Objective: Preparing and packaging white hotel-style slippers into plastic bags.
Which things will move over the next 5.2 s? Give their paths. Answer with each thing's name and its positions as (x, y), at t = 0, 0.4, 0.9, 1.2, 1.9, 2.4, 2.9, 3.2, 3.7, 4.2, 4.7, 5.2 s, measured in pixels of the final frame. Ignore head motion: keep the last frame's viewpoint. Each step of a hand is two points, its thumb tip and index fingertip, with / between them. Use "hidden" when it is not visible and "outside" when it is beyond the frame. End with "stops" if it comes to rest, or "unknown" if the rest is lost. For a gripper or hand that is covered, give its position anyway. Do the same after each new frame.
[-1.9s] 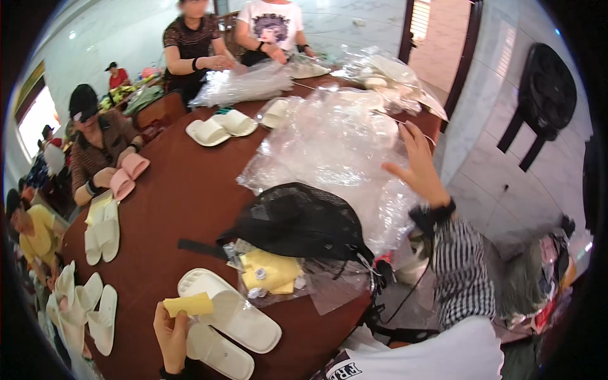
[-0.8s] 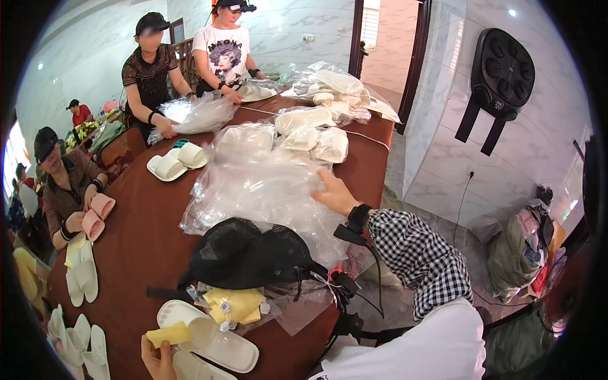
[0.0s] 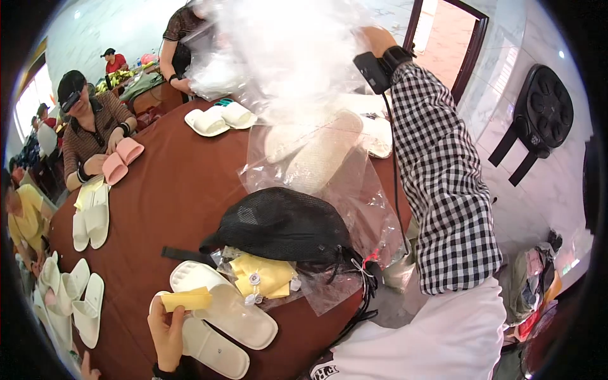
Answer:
stack of clear plastic bags: (290, 57) (323, 149) (300, 187) (325, 131) (293, 44) (85, 123) hidden outside hidden hidden hidden hidden
yellow size sticker sheet: (186, 300) (192, 298) (200, 298) (200, 291) (204, 294) (209, 283) (198, 299) (191, 310) (183, 316) (192, 306) (225, 271) (196, 277)
left hand: (182, 306)/(179, 301) (186, 304)/(183, 300) (195, 305)/(191, 299) (191, 303)/(188, 297) (199, 303)/(191, 297) (203, 287)/(191, 270) (165, 312)/(158, 293) (131, 328)/(124, 309) (110, 351)/(106, 335) (101, 365)/(100, 352) (102, 362)/(106, 354) (172, 349)/(172, 336)
right hand: (359, 40)/(353, 29) (405, 170)/(394, 152) (369, 190)/(360, 190) (392, 145)/(388, 128) (381, 64)/(363, 48) (188, 103)/(165, 81) unknown

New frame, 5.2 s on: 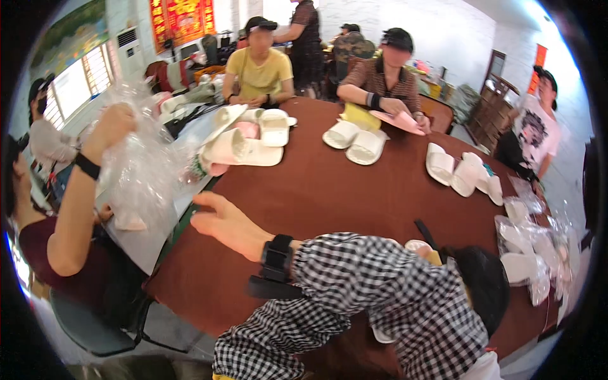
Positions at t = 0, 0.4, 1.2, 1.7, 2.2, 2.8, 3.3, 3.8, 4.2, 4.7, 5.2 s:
yellow size sticker sheet: (433, 257) (430, 263) (445, 270) (456, 269) (450, 273) (440, 277) stops
left hand: (335, 275)/(348, 269) (422, 266)/(424, 253) (431, 282)/(437, 261) (384, 292)/(384, 258) (428, 244)/(430, 237) (396, 286)/(407, 256) stops
right hand: (198, 220)/(197, 201) (436, 244)/(425, 223) (436, 281)/(433, 256) (449, 274)/(444, 263) (445, 280)/(441, 270) (434, 283)/(431, 267) stops

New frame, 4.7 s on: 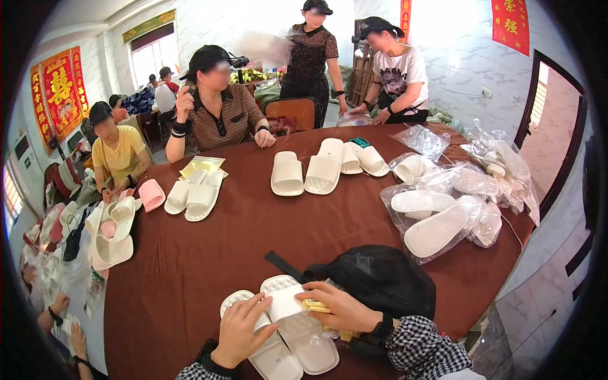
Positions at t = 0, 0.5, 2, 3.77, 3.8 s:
left hand: (276, 327)/(268, 300) (275, 325)/(268, 299) (281, 325)/(274, 300) (266, 319)/(266, 285) (271, 329)/(271, 289)
right hand: (310, 315)/(298, 297) (310, 314)/(298, 296) (315, 314)/(305, 298) (321, 311)/(309, 295) (321, 312)/(308, 295)

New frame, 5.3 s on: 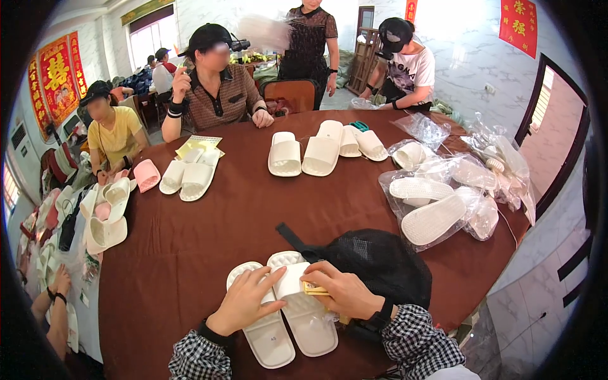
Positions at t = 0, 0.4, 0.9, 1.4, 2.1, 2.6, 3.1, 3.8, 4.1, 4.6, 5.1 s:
yellow size sticker sheet: (315, 289) (314, 289) (313, 289) (314, 289) (313, 288) (323, 284) (368, 287) (410, 297) (409, 295) (310, 322) (338, 323)
right hand: (316, 297)/(305, 280) (316, 298)/(305, 281) (316, 299)/(306, 281) (316, 298)/(306, 281) (317, 298)/(303, 279) (316, 294)/(307, 276) (366, 295)/(357, 275) (411, 316)/(401, 280) (406, 310)/(398, 281) (320, 324)/(310, 312) (341, 332)/(339, 319)

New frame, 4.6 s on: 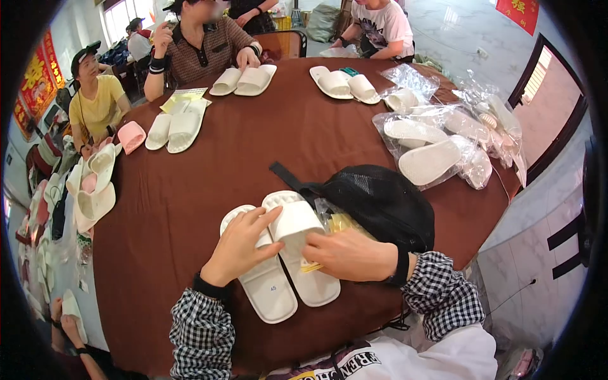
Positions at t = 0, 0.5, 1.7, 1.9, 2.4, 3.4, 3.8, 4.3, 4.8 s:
yellow size sticker sheet: (312, 265) (341, 265) (274, 203) (273, 206) (271, 199) (261, 198) (263, 197) (266, 197) (266, 210)
small white size 41 sticker: hidden hidden hidden hidden hidden (249, 202) (251, 203) (255, 203) (266, 210)
left hand: (278, 247)/(277, 209) (279, 247)/(278, 209) (262, 222)/(260, 200) (257, 214)/(257, 205) (255, 210)/(256, 194) (252, 212)/(251, 190) (252, 212)/(251, 191) (255, 210)/(254, 191) (267, 216)/(263, 197)
right hand: (322, 267)/(311, 253) (345, 275)/(341, 261) (278, 215)/(276, 208) (274, 218)/(272, 209) (280, 204)/(278, 194) (282, 201)/(273, 184) (278, 200)/(274, 183) (280, 200)/(277, 185) (275, 209)/(269, 200)

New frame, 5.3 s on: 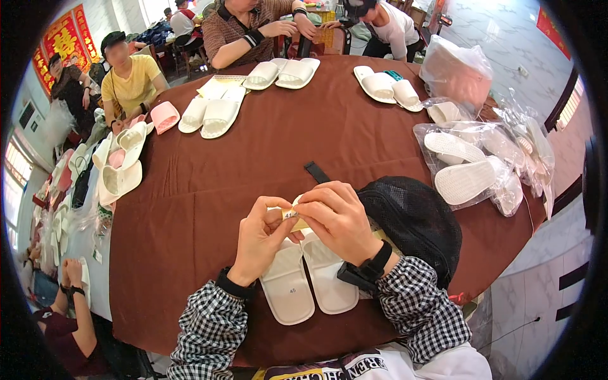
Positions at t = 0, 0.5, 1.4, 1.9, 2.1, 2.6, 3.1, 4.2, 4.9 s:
yellow size sticker sheet: (295, 218) (296, 217) (303, 207) (305, 207) (302, 210) stops
right hand: (306, 215)/(305, 210) (305, 217)/(307, 211) (338, 270)/(339, 264) (337, 266)/(338, 261) (333, 268)/(334, 263) (329, 269)/(332, 263) (338, 284)/(333, 272) (341, 293)/(331, 267) (343, 296)/(333, 269)

